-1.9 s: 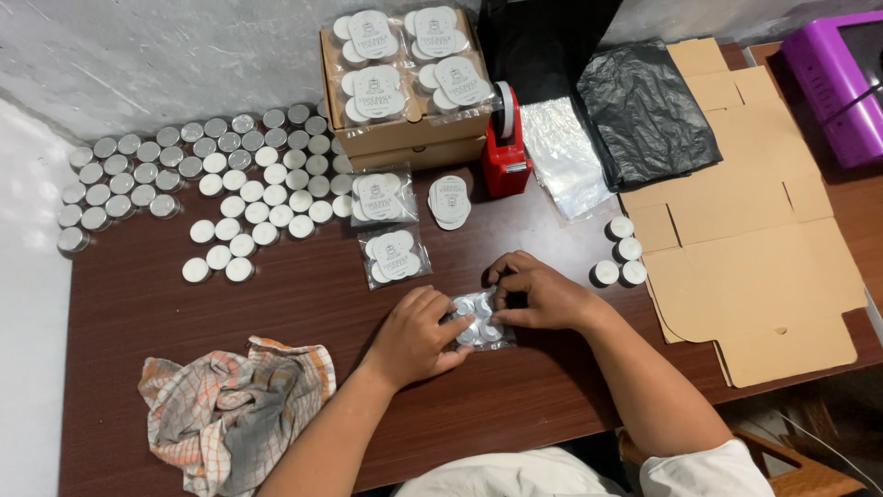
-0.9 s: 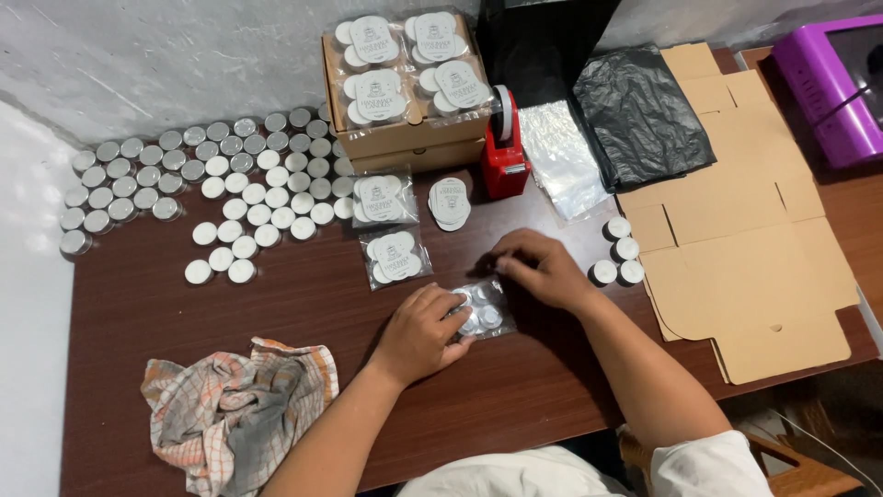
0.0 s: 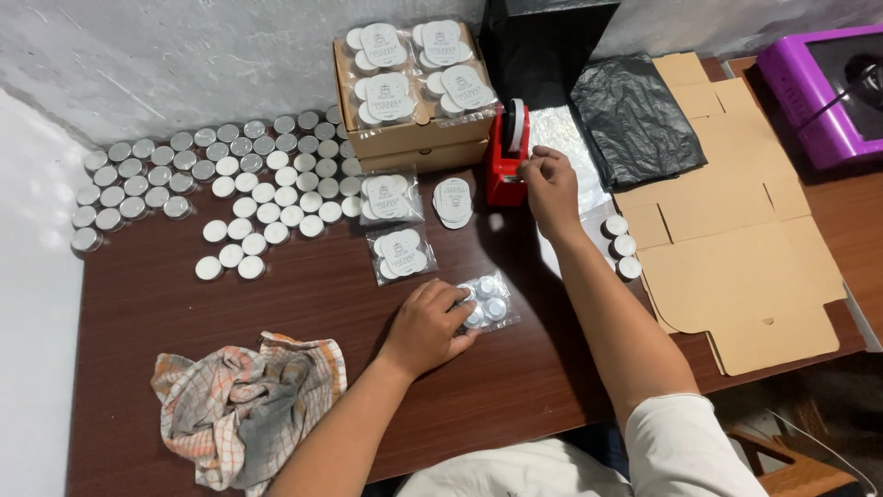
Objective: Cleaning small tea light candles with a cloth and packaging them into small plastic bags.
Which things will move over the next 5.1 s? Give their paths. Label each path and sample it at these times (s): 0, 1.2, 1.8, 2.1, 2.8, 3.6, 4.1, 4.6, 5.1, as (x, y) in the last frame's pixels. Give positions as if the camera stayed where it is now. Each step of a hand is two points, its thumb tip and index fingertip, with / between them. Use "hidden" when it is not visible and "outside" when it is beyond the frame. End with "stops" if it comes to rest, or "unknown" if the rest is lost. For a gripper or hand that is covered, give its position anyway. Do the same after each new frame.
right hand: (525, 165)/(521, 173) (528, 163)/(521, 162) (508, 180)/(507, 187) (501, 187)/(501, 190) (501, 203)/(500, 199) (486, 298)/(487, 294) (486, 298)/(491, 293) (495, 304)/(504, 261) (487, 307)/(486, 260)

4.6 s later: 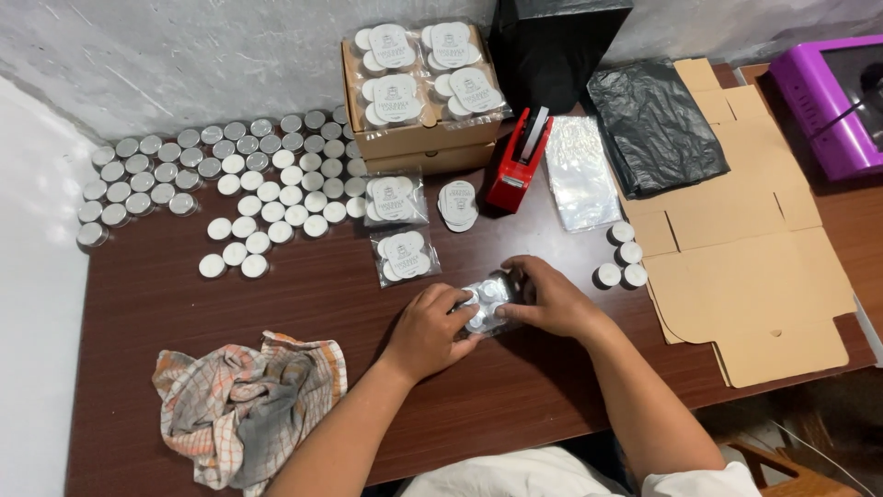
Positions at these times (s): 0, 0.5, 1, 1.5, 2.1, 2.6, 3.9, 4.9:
clear bag of tea lights with label: (487, 302) (482, 300) (479, 296) (459, 279) (460, 291) (462, 279) (400, 255) (399, 256)
left hand: (476, 335)/(475, 311) (470, 329)/(468, 306) (458, 301)/(457, 287) (456, 295)/(446, 275) (448, 289)/(450, 277) (428, 277)/(425, 265) (398, 285)/(366, 250) (397, 285)/(366, 250)
right hand: (497, 310)/(507, 266) (489, 313)/(489, 266) (489, 303)/(476, 301) (484, 289)/(477, 268) (481, 293)/(480, 288) (478, 277)/(474, 269) (478, 202)/(543, 153) (498, 199)/(534, 148)

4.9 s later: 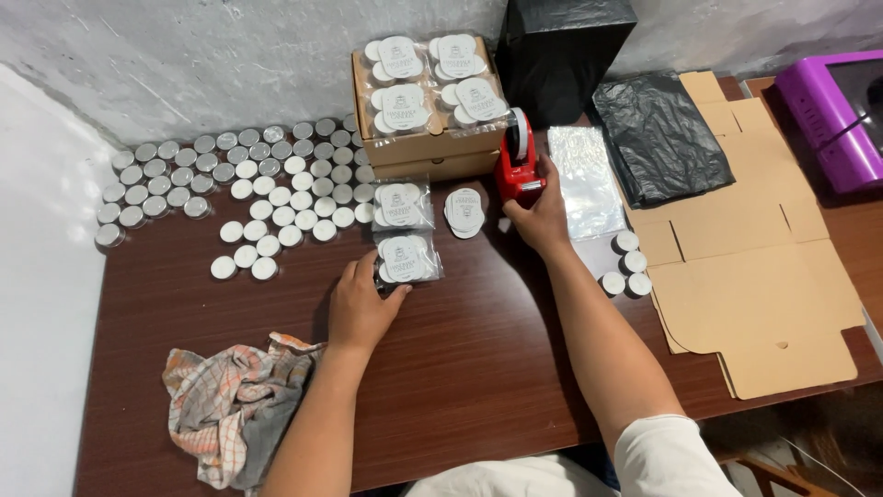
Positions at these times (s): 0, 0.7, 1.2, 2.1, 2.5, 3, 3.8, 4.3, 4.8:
small clear plastic bag: hidden hidden hidden (513, 232) (462, 283) (489, 266) (483, 275) (474, 276) (470, 280)
left hand: (405, 287)/(375, 253) (408, 290)/(371, 250) (423, 302)/(372, 240) (467, 324)/(424, 254) (429, 283)/(433, 277) (450, 295)/(416, 265) (465, 326)/(465, 325) (463, 325)/(462, 322) (466, 321)/(465, 317)
right hand: (506, 205)/(542, 155) (550, 196)/(576, 157) (570, 204)/(574, 202) (552, 223)/(539, 213) (485, 293)/(481, 251) (517, 263)/(520, 255) (489, 314)/(480, 303) (484, 319)/(477, 310) (491, 317)/(486, 291)

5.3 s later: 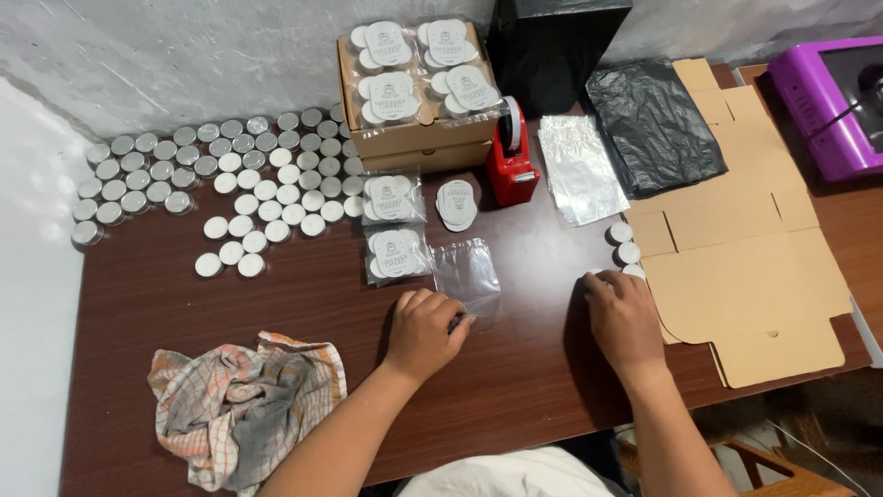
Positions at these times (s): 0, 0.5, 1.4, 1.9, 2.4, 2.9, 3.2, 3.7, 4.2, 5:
white tea light candle: (607, 277) (493, 334) (491, 290) (492, 293) (492, 293) (492, 293) (492, 293) (503, 286) (497, 280) (497, 280)
white tea light candle: (633, 273) (633, 273) (633, 273) (630, 274) (517, 330) (490, 322) (482, 329) (485, 301) (480, 295) (480, 295)
white tea light candle: (629, 253) (629, 253) (629, 253) (629, 253) (629, 253) (629, 253) (629, 253) (629, 253) (628, 252) (501, 337)
left hand: (467, 320)/(461, 314) (473, 323)/(464, 315) (479, 322)/(476, 327) (477, 327)/(473, 323) (479, 325)/(474, 321) (475, 319)/(474, 317) (474, 317)/(472, 312) (486, 329)/(485, 331) (478, 326)/(478, 324) (478, 325)/(487, 327)
right hand: (590, 296)/(587, 280) (497, 348)/(496, 340) (506, 307)/(511, 310) (624, 287)/(636, 268) (513, 347)/(514, 331) (493, 339)/(492, 333) (488, 343)/(485, 338) (502, 316)/(511, 312) (597, 269)/(604, 247) (501, 353)/(500, 338)

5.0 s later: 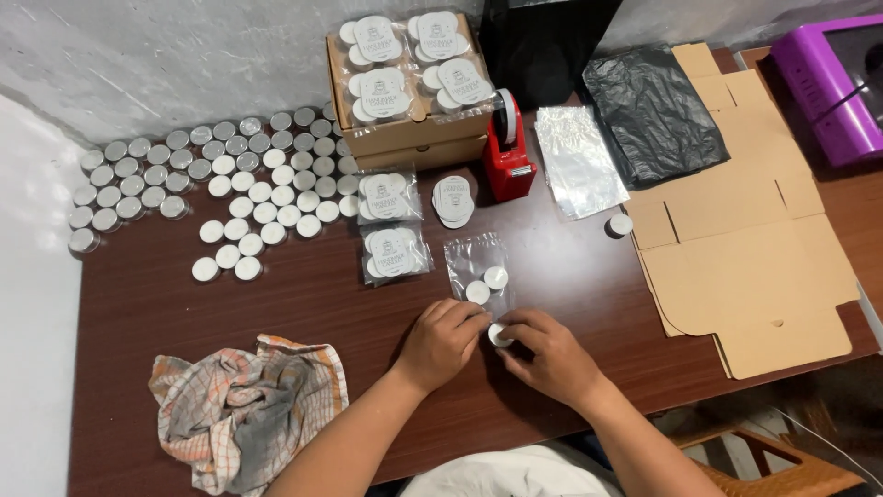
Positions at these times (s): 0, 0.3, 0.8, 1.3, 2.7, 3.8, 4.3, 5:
white tea light candle: (495, 277) (495, 277) (487, 271) (480, 266) (480, 261) (478, 258) (480, 260) (489, 262)
white tea light candle: (477, 291) (477, 291) (474, 290) (470, 291) (471, 288) (457, 271) (458, 269) (467, 268)
white tea light candle: (499, 334) (493, 331) (497, 302) (494, 285) (494, 282) (490, 279) (491, 281) (496, 286)
white tea light candle: (621, 224) (621, 224) (621, 224) (621, 224) (486, 313) (471, 291) stops
right hand: (501, 349)/(499, 335) (495, 347)/(498, 337) (507, 316)/(520, 312) (504, 318)/(510, 300) (493, 324)/(495, 319) (506, 303)/(505, 291) (494, 301)/(502, 288) (506, 307)/(507, 295)

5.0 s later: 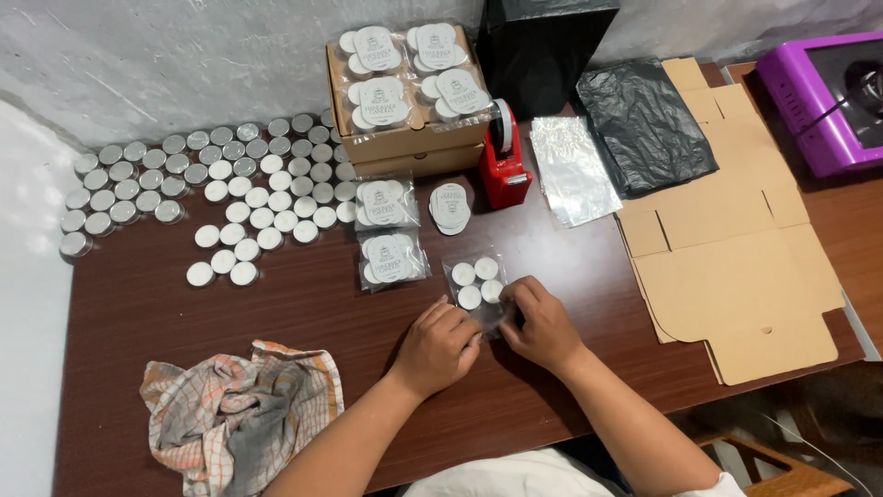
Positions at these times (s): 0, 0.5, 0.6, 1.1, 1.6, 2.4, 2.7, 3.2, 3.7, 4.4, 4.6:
white oval paper label: (451, 207) (451, 207) (451, 207) (451, 207) (451, 208) (487, 255) (516, 320) (519, 330) (500, 344) (494, 318) (492, 314)
left hand: (479, 335)/(475, 332) (488, 353)/(478, 315) (488, 352)/(477, 314) (486, 342)/(479, 328) (485, 337)/(476, 334) (483, 336)/(476, 334) (478, 334)/(473, 332) (479, 338)/(474, 336) (484, 329)/(480, 327) stops
right hand: (503, 313)/(504, 301) (514, 318)/(524, 319) (518, 324)/(528, 323) (482, 251)/(474, 232) (457, 228)/(452, 224) (501, 257)/(500, 254) (542, 331)/(520, 314) (530, 336)/(527, 312) (510, 350)/(507, 341) (510, 335)/(510, 319) (504, 342)/(505, 314)

